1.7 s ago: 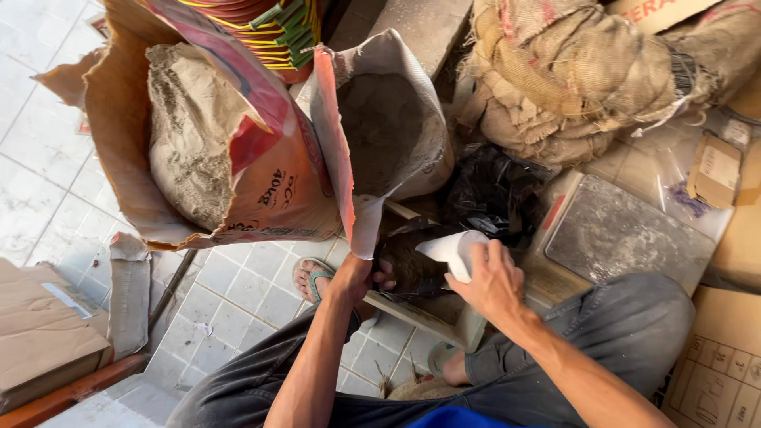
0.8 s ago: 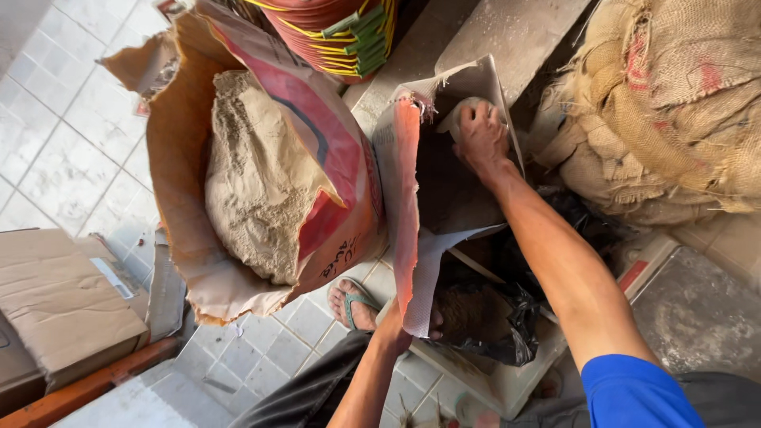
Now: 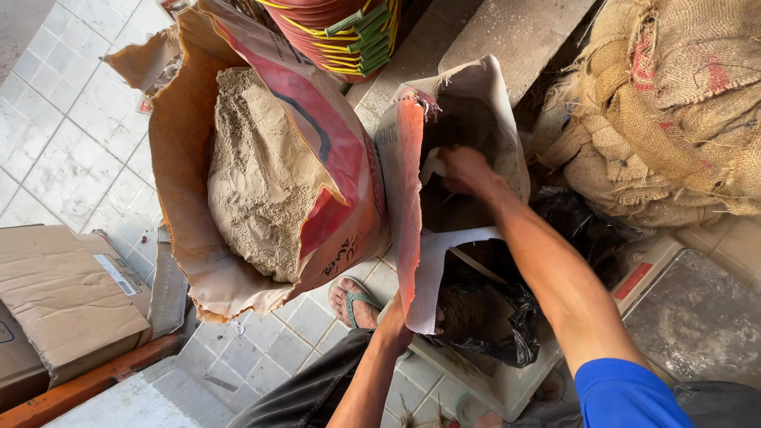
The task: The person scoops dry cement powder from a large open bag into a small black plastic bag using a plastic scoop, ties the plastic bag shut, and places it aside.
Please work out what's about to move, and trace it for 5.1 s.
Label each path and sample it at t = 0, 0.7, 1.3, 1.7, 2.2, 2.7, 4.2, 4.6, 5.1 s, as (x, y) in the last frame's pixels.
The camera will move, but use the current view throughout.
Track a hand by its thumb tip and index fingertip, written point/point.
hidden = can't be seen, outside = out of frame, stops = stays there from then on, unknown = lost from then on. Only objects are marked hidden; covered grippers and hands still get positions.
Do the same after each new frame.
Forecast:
white plastic scoop: (435, 169) (447, 194) (472, 195) (506, 272) (463, 297) (468, 307) (433, 174) stops
small black plastic bag of cement: (485, 316) (477, 318) (476, 317) (477, 323) (456, 320) (450, 325) (464, 315) (466, 314) (476, 322)
left hand: (444, 317)/(439, 318) (428, 294)/(436, 298) (433, 281)/(430, 291) (426, 276)/(432, 288) (431, 284)/(434, 293) (429, 284)/(431, 294) (429, 294)/(427, 299) (437, 286)/(430, 299) (443, 314)/(434, 334)
right hand: (446, 187)/(438, 164) (448, 195)/(447, 194) (521, 213)/(515, 204) (553, 296)/(552, 281) (463, 346)/(485, 322) (467, 351)/(489, 359) (480, 246)/(494, 246) (514, 329)/(513, 316) (525, 340)/(523, 339)

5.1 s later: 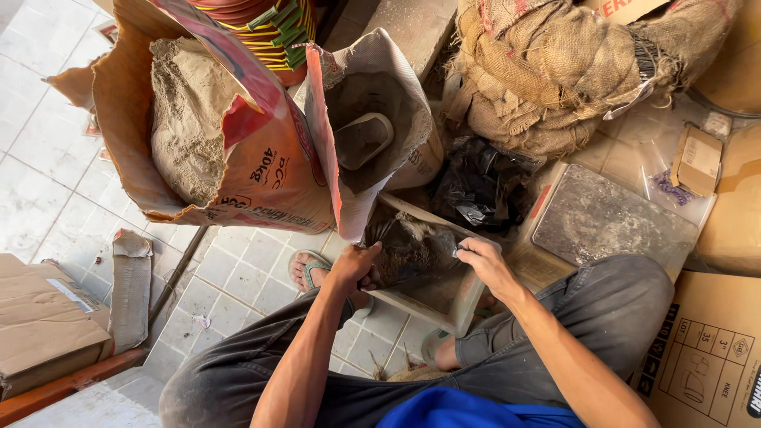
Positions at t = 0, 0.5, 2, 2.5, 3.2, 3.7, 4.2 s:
white plastic scoop: (363, 140) (363, 140) (363, 140) (370, 135) (366, 119) (367, 148) (379, 157)
left hand: (387, 249)/(383, 270) (377, 250)/(379, 269) (390, 233)/(388, 254) (376, 211)/(370, 229) (390, 227)/(396, 262) (391, 218)/(394, 254) (381, 229)/(386, 253)
right hand: (458, 256)/(458, 258) (450, 270)/(464, 282) (380, 145)/(383, 134) (371, 126)/(388, 127) (372, 118)/(369, 112) (379, 145)/(373, 138) (386, 146)/(381, 140)

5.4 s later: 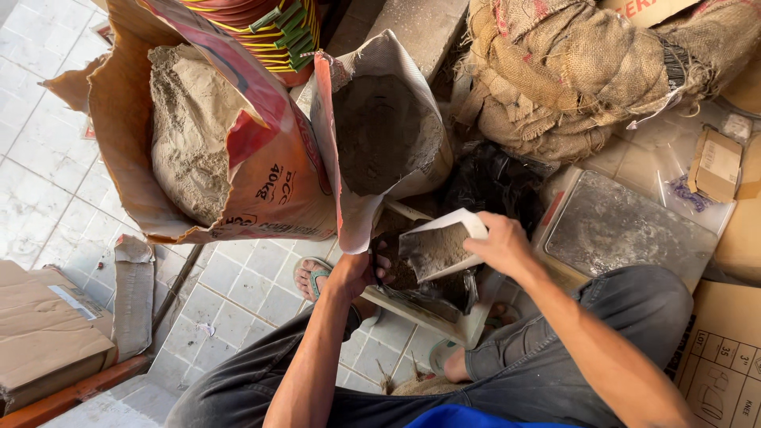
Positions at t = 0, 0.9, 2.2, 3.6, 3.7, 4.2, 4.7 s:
white plastic scoop: (441, 246) (414, 157) (393, 150) stops
small black plastic bag of cement: (430, 281) (425, 264) (409, 272) (654, 261) (647, 263) (619, 248) (650, 257)
left hand: (374, 237)/(385, 253) (375, 234)/(389, 256) (386, 241)/(390, 260) (710, 215)/(680, 229) (691, 223)/(666, 230) outside/(722, 223) (686, 249)/(645, 244)
right hand: (464, 253)/(471, 235) (415, 169)/(449, 142) (485, 257)/(479, 263) outside outside outside/(758, 312) (728, 289)/(741, 306)

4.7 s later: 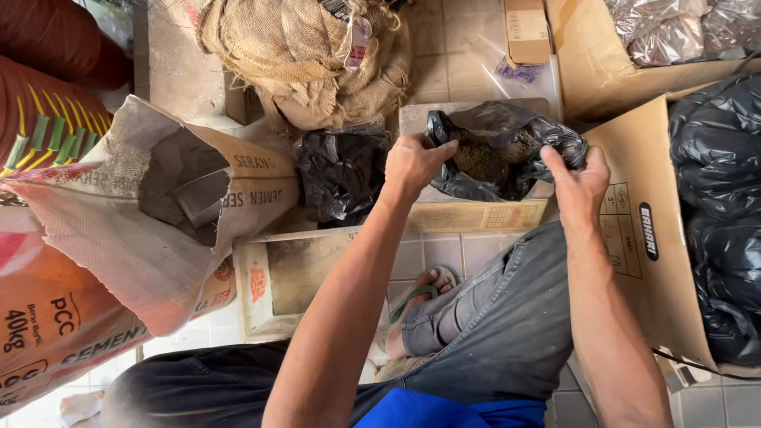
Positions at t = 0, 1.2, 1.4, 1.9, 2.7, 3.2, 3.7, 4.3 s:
white plastic scoop: (202, 199) (202, 199) (202, 199) (202, 199) (202, 199) (202, 199) (189, 179) (174, 156)
small black plastic bag of cement: (502, 152) (490, 148) (492, 144) (446, 154) (289, 302) (298, 275) stops
left hand: (460, 151)/(438, 161) (419, 100)/(432, 133) (420, 81)/(434, 117) (350, 101)/(366, 143) (190, 305)/(230, 322) (232, 289)/(254, 302) (233, 286)/(214, 288) (254, 286)/(210, 295)
right hand: (542, 155)/(564, 163) (607, 113)/(597, 90) (603, 86)/(597, 92) (552, 134)/(541, 129) (333, 300)/(333, 303) (298, 249)/(306, 223) (239, 201)/(238, 191) (190, 172)/(190, 155)

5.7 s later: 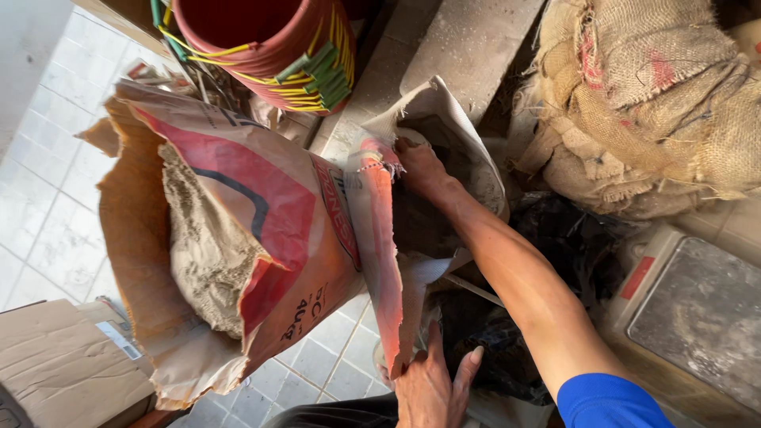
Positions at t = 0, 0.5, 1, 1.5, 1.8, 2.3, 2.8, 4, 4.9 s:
white plastic scoop: (408, 140) (415, 138) hidden hidden hidden (439, 196) (455, 186) (478, 319) (536, 283)
small black plastic bag of cement: (493, 351) (493, 351) (493, 351) (493, 351) (493, 351) (497, 356) (498, 361) (488, 372) (501, 366)
left hand: (480, 359)/(434, 325) (480, 362)/(434, 326) (481, 356)/(435, 327) (485, 357)/(438, 327) (484, 357)/(436, 327) (432, 367)/(429, 340) (454, 336)/(441, 350) (447, 325)/(450, 329) (441, 324)/(450, 339)
right hand: (396, 168)/(395, 158) (417, 162)/(405, 151) (422, 177)/(411, 171) (401, 189)/(399, 190) (431, 202)/(418, 196) (456, 192)/(448, 189) (487, 203)/(482, 186) (502, 350)/(519, 340) (563, 327)/(614, 323)

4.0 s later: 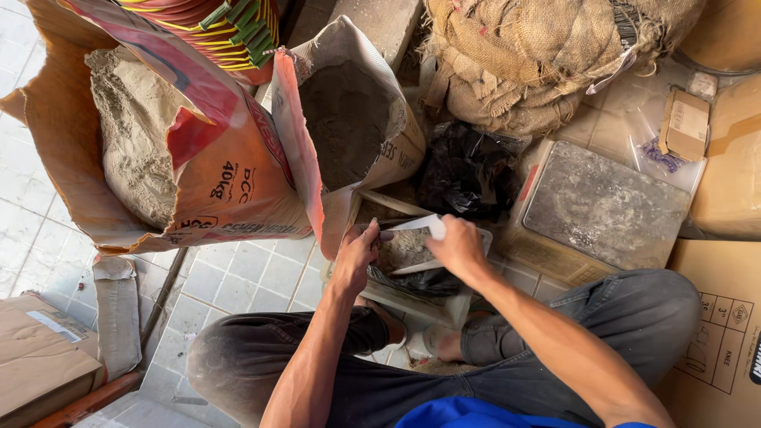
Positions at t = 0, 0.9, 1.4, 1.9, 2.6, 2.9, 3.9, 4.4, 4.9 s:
white plastic scoop: (413, 245) (447, 186) (351, 136) stops
small black plastic bag of cement: (416, 269) (421, 256) (419, 258) (430, 259) (607, 279) (706, 242) (729, 235) (730, 237) (721, 238)
left hand: (376, 230)/(381, 238) (370, 227)/(380, 243) (384, 228)/(389, 247) (399, 255)/(384, 273) (544, 203)/(524, 237) (662, 166)/(633, 199) (715, 206)/(662, 203) (702, 203)/(672, 206) (693, 201)/(676, 208)
right hand: (426, 249)/(440, 242) (449, 181)/(486, 175) (389, 167)/(409, 142) (475, 284)/(478, 282) (645, 265)/(638, 295) (757, 225)/(744, 251) (758, 227)/outside (754, 234)/(757, 233) (760, 238)/outside

